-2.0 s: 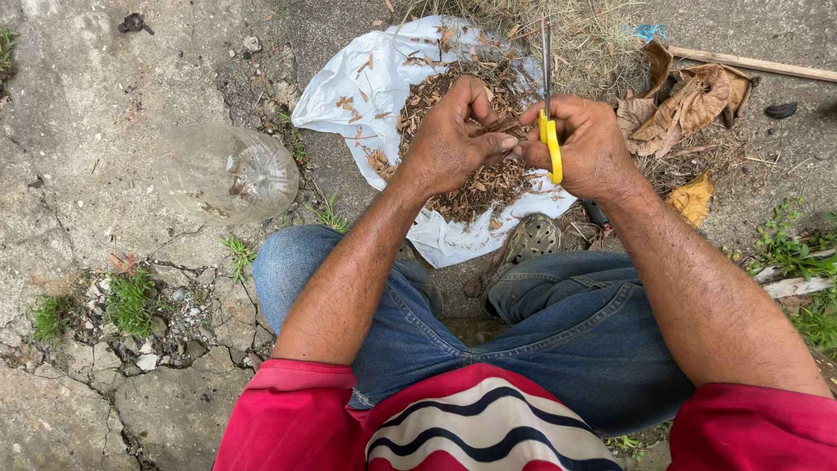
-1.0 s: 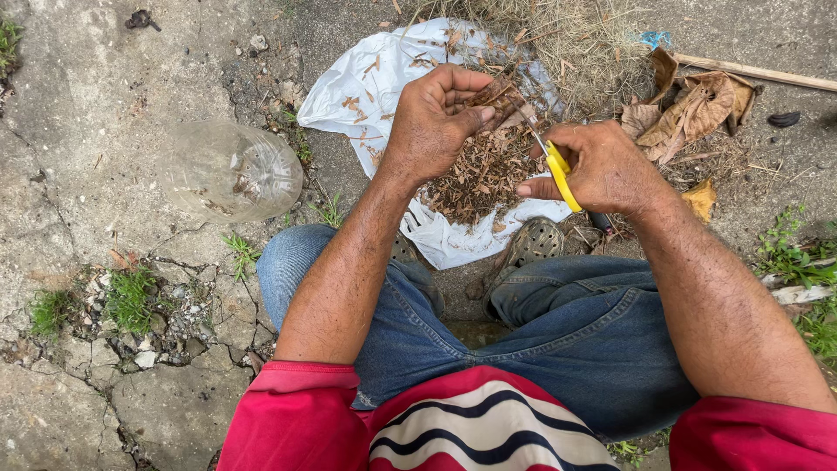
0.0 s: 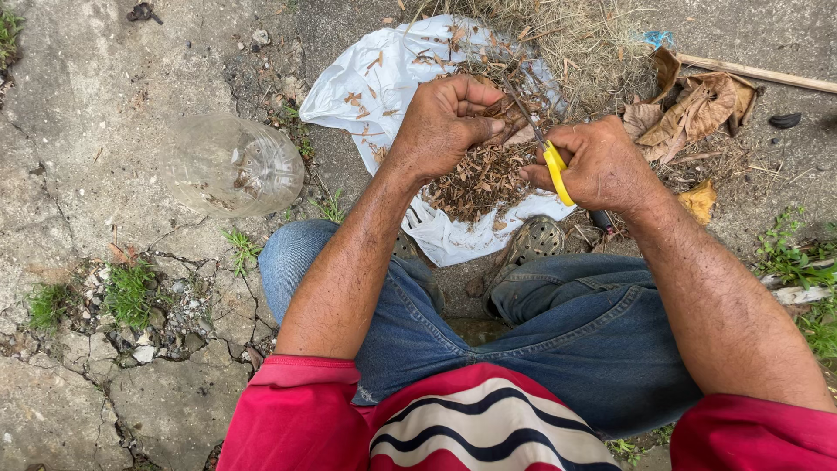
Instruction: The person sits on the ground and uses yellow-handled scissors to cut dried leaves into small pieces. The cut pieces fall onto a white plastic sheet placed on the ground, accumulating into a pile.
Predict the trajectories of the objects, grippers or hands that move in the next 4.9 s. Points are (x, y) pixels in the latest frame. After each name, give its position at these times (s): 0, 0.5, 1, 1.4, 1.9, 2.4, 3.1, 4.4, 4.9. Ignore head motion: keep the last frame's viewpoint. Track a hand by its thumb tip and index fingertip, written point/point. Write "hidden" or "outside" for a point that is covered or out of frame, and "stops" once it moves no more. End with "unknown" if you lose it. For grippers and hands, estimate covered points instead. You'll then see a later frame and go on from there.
left hand: (499, 126)/(499, 104) (491, 111)/(491, 84) (494, 111)/(488, 91) (505, 124)/(503, 105) (495, 117)/(491, 100) (492, 104)/(493, 86) (497, 114)/(496, 105) (488, 106)/(485, 98) (496, 112)/(489, 105)
right hand: (523, 179)/(554, 172) (532, 193)/(554, 175) (517, 178)/(551, 176) (512, 182)/(537, 171) (516, 178)/(549, 179) (516, 194)/(549, 178) (513, 178)/(541, 173) (515, 180)/(543, 176) (513, 174)/(542, 174)

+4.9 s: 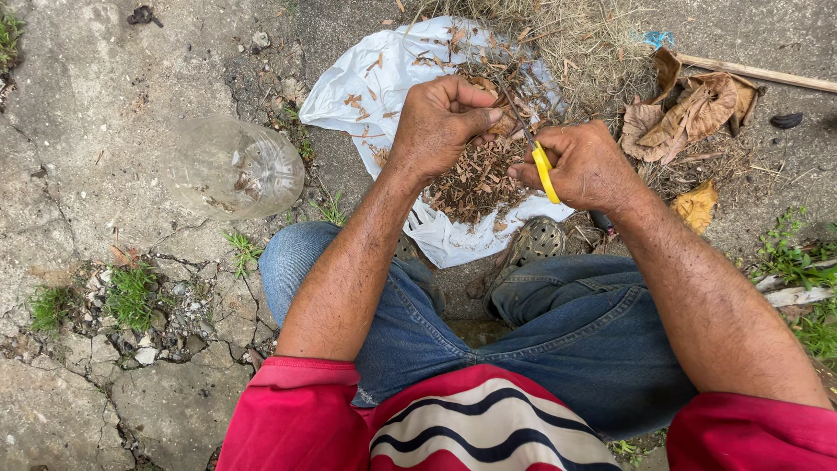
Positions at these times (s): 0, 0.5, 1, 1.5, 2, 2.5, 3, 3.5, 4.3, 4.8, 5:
yellow-handled scissors: (534, 144) (542, 153) (546, 155) (540, 151) (536, 152) (532, 149) (540, 157) (539, 153) (532, 151) stops
folded dried brown leaf: (498, 113) (499, 106) (491, 94) (502, 108) (502, 113) (503, 115) (492, 104) (496, 104) (495, 107) (497, 114) (497, 115)
left hand: (495, 112)/(488, 106) (489, 101)/(486, 93) (479, 92)/(474, 83) (494, 103)/(489, 93) (496, 109)/(490, 102) (495, 108)/(485, 96) (483, 97)/(470, 77) (483, 96)/(468, 86) (492, 102)/(476, 99) stops
right hand: (512, 174)/(541, 174) (522, 200)/(544, 175) (526, 200)/(542, 178) (514, 193)/(535, 177) (512, 187)/(532, 179) (512, 181)/(532, 176) (517, 200)/(535, 182) (516, 195)/(534, 183) (510, 189)/(527, 182) stops

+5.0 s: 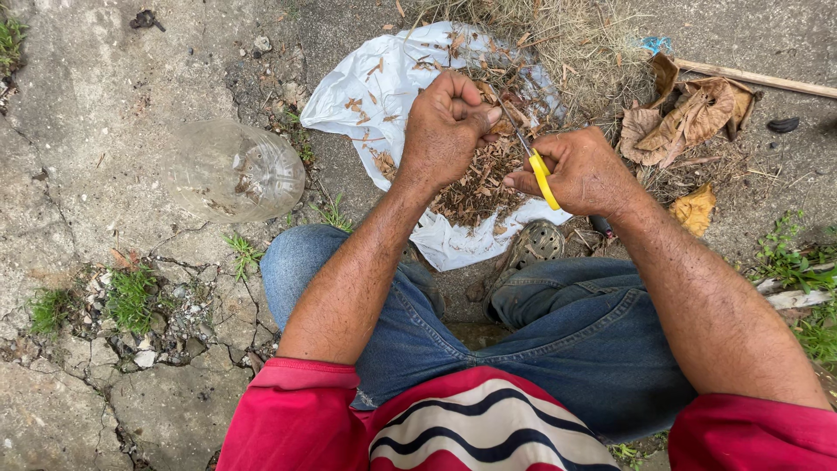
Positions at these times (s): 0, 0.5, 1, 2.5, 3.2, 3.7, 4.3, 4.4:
yellow-handled scissors: (530, 153) (532, 146) (557, 136) (530, 186) (517, 149) (528, 142) (526, 146) (531, 141)
left hand: (494, 108)/(477, 104) (498, 108)/(499, 115) (490, 109)/(489, 103) (484, 151)/(449, 120) (487, 120)/(481, 93) (474, 127)/(479, 106) (467, 134)/(472, 125) (466, 137)/(472, 126)
right hand: (509, 184)/(538, 179) (511, 173)/(544, 177) (541, 169)/(565, 167) (517, 198)/(533, 197) (525, 160)/(522, 150) (536, 155)/(530, 142) stops

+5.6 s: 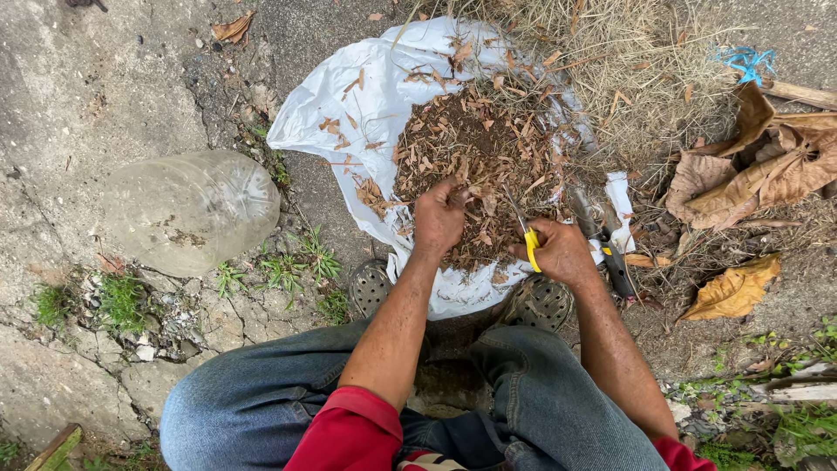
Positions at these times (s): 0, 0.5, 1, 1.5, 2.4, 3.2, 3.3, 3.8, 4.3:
yellow-handled scissors: (527, 232) (509, 233) (508, 233) (505, 237) (517, 236) (492, 212) (496, 211) (509, 227) (501, 221)
pinch of dried leaf fragments: (463, 192) (479, 206) (477, 213) (473, 207) (466, 205) hidden hidden hidden hidden
left hand: (466, 192)/(462, 176) (482, 209)/(483, 207) (474, 219)/(479, 217) (479, 212)/(478, 196) (458, 211)/(469, 189) (473, 216)/(460, 172) (477, 212)/(463, 171) (475, 206)/(465, 180) (469, 202)/(466, 187)
right hand: (510, 253)/(524, 239) (489, 259)/(511, 246) (488, 255)/(512, 249) (490, 265)/(517, 255) (495, 253)/(518, 247) (495, 231)/(504, 222) (494, 232)/(507, 219) (489, 256)/(515, 223) (482, 243)/(510, 236)

